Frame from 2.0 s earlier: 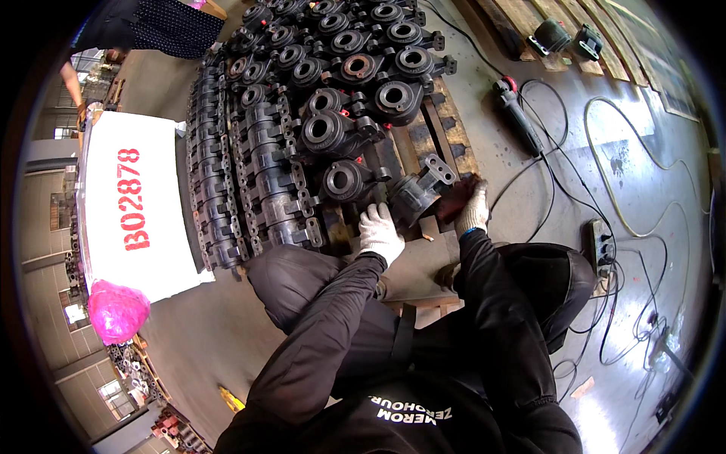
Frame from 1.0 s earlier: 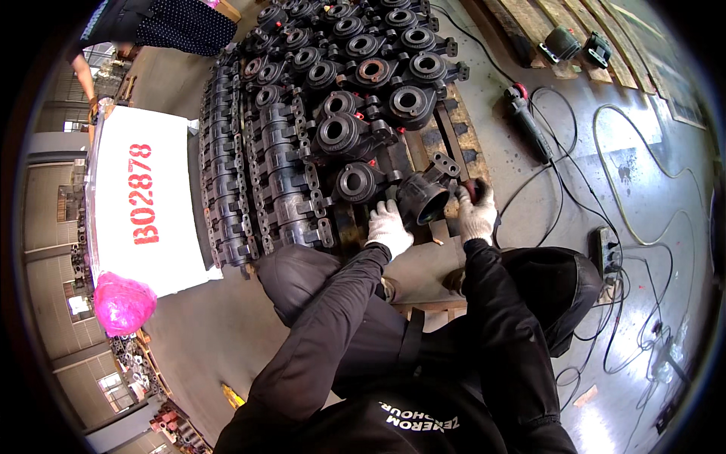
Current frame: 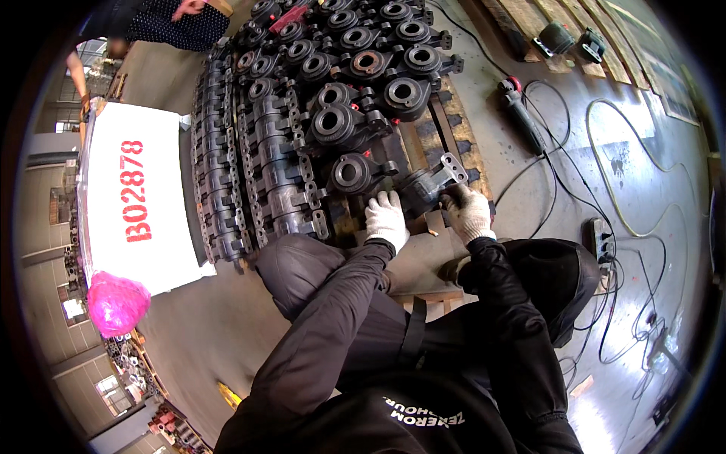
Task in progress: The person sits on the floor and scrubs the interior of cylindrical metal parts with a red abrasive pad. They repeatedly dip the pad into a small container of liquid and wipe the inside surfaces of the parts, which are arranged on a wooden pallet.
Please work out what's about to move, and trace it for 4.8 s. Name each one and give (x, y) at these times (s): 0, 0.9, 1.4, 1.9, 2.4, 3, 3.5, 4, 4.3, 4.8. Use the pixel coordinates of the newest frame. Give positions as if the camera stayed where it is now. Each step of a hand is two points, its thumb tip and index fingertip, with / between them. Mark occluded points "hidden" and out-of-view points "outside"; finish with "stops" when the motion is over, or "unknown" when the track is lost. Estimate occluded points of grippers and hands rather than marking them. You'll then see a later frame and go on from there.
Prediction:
black metal bearing housing: (422, 190) (420, 188) (421, 186) (422, 187) (424, 186) (418, 178) (419, 192) (419, 174) (415, 169) (393, 156)
red abrasive pad: (453, 195) (456, 188) (452, 190) (465, 190) (457, 183) (443, 187) (469, 200) (460, 197) (456, 191) (454, 191)
left hand: (396, 225)/(389, 196) (402, 229)/(391, 200) (406, 227)/(393, 199) (405, 227)/(391, 198) (407, 226)/(394, 197) (404, 215)/(389, 186) (394, 219)/(381, 214) (411, 164)/(403, 175) (391, 160)/(384, 162) (343, 143)/(344, 115)
right hand: (446, 197)/(448, 191) (451, 184)/(456, 184) (440, 191)/(444, 186) (466, 179)/(465, 180) (452, 179)/(455, 176) (440, 178)/(444, 174) (479, 185)/(476, 189) (469, 180)/(466, 183) (464, 178)/(460, 182) (462, 177)/(458, 178)

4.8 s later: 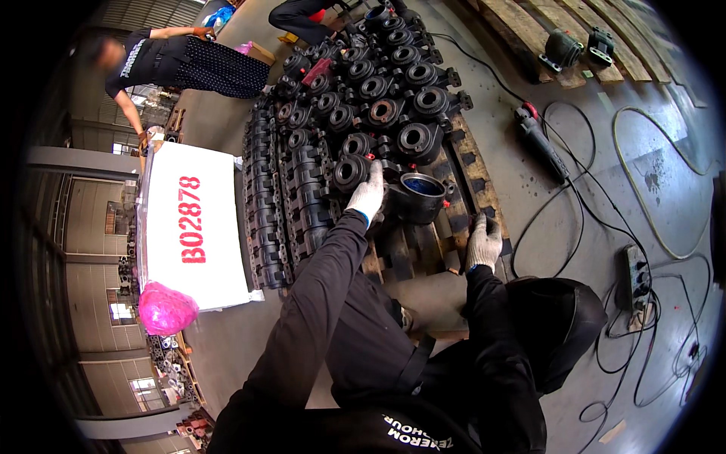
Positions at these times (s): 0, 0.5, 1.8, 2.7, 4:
black metal bearing housing: (417, 197) (432, 193) (425, 186) (438, 198) (442, 241)
red abrasive pad: (475, 229) (471, 234) (459, 236) (439, 226) (497, 153)
left hand: (370, 187)/(369, 162) (415, 167)/(411, 187) (395, 165)/(412, 191) (421, 193)/(418, 199) (426, 275)/(416, 266)
right hand: (481, 215)/(480, 216) (477, 214)/(475, 218) (480, 210)/(472, 212) (426, 222)/(436, 216) (515, 104)/(510, 102)

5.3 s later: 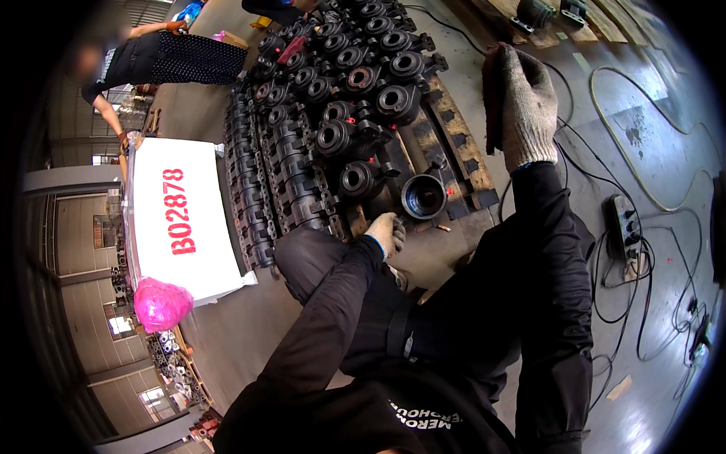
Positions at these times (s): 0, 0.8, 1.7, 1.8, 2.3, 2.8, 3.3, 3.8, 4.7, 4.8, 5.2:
black metal bearing housing: (421, 197) (421, 195) (442, 206) (442, 207) (439, 207) (439, 208) (443, 201) (431, 199) (367, 264) (367, 264) (412, 214)
red abrasive pad: (493, 98) (498, 98) (505, 98) (505, 99) (503, 102) (508, 103) (501, 106) (460, 118) (364, 190) (305, 189) (238, 148)
left hand: (390, 214)/(390, 222) (393, 207)/(393, 215) (407, 193)/(402, 180) (406, 193)/(401, 180) (397, 187)/(403, 200) (400, 196)/(405, 207) (408, 210)/(416, 217) (412, 210)/(404, 211) (349, 220)/(342, 194) (302, 208)/(297, 180) (235, 153)/(243, 141)
right hand: (507, 54)/(505, 53) (515, 53)/(508, 54) (520, 55)/(517, 56) (521, 55)/(517, 56) (519, 59)/(512, 58) (524, 60)/(517, 60) (515, 64)/(509, 63) (475, 74)/(469, 72) (397, 179)/(384, 163) (428, 186)/(413, 173) (438, 244)/(439, 243)

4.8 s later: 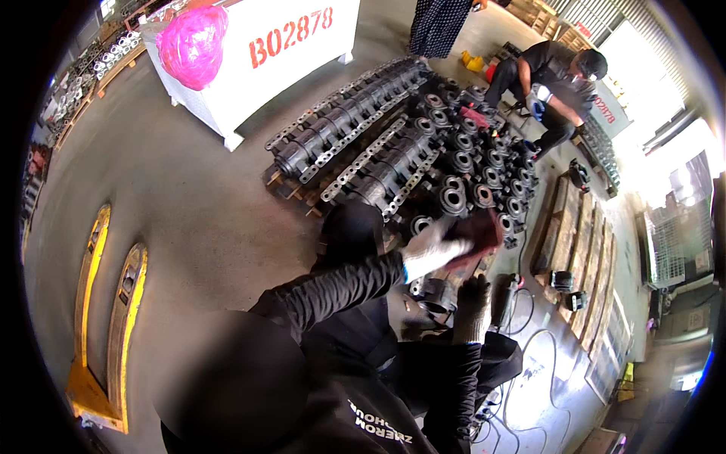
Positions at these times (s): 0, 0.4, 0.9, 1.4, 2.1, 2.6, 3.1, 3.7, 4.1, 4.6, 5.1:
black metal bearing housing: (438, 292) (436, 288) hidden hidden (385, 196) (336, 131) (319, 148) (322, 145) (311, 150) (315, 160) (315, 160)
red abrasive pad: (476, 236) (459, 147) (501, 174) (499, 161) (487, 135) (460, 102) (447, 98) (446, 97) (441, 92) (454, 105) (495, 210)
left hand: (471, 242)/(468, 221) (462, 151)/(460, 147) (492, 181)/(485, 174) (489, 169)/(482, 167) (478, 148)/(471, 145) (451, 115)/(445, 113) (439, 112)/(432, 111) (440, 110)/(435, 108) (431, 105)/(427, 105) (438, 116)/(435, 118) (484, 196)/(480, 206)
right hand: (469, 291)/(466, 276) (405, 312)/(406, 312) (428, 275)/(412, 278) (409, 274)/(396, 277) (409, 240)/(407, 241) (348, 152)/(347, 160) (332, 146)/(321, 156) (329, 154)/(316, 155) (323, 154)/(307, 154) (377, 191)/(361, 198) (488, 246)/(504, 230)

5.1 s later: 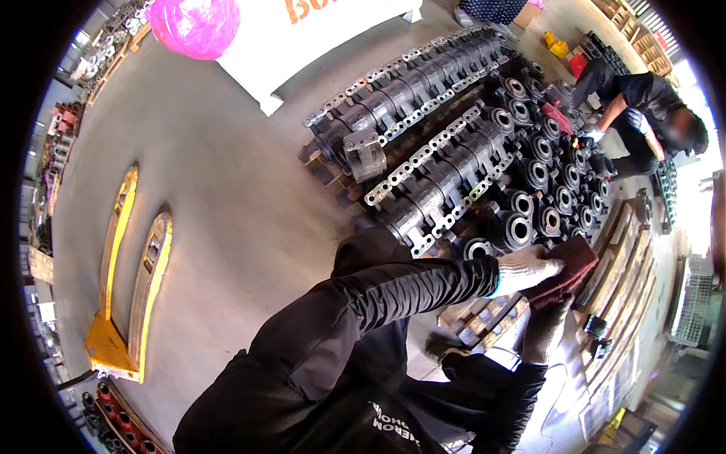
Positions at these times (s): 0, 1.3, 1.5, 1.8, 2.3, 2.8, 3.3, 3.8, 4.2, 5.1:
red abrasive pad: (564, 270) (589, 336) (588, 340) (590, 339) (594, 346) (593, 353) (579, 343) (547, 336) (494, 321) (484, 324)
black metal bearing housing: (515, 230) (515, 230) (515, 230) (515, 230) (523, 248) (485, 316) (458, 309) (451, 298) (458, 303) (452, 302)
left hand: (561, 266)/(551, 264) (478, 230)/(489, 198) (469, 211)/(487, 190) (466, 205)/(473, 192) (525, 261)/(517, 238) (494, 316)/(480, 328) (465, 310)/(455, 316) (440, 283)/(433, 278) (455, 295)/(437, 285) (450, 292)/(437, 289)
right hand: (541, 299)/(564, 286) (597, 343)/(596, 332) (595, 346)/(593, 336) (596, 346)/(595, 335) (602, 352)/(600, 341) (598, 358)/(607, 353) (582, 347)/(597, 339) (551, 334)/(567, 326) (490, 324)/(499, 313) (478, 334)/(488, 317)

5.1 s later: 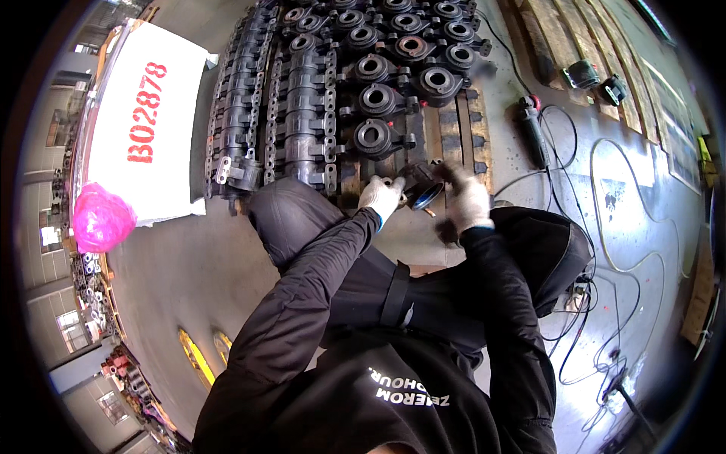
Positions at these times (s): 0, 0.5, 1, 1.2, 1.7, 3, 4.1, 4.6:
red abrasive pad: (447, 176) (435, 180) (414, 178) (438, 167) (415, 175) (426, 204) (410, 198) (446, 209)
left hand: (400, 182)/(389, 191) (401, 178)/(389, 188) (388, 173)/(384, 176) (387, 174)/(378, 176) (375, 184)/(375, 167) (394, 167)/(395, 182) (396, 178)/(393, 186) (410, 186)/(410, 203)
right hand: (454, 189)/(444, 167) (435, 203)/(429, 180) (422, 197)/(407, 180) (432, 189)/(425, 170) (416, 200)/(405, 185) (439, 215)/(426, 202) (418, 212)/(402, 195) (456, 195)/(457, 181)

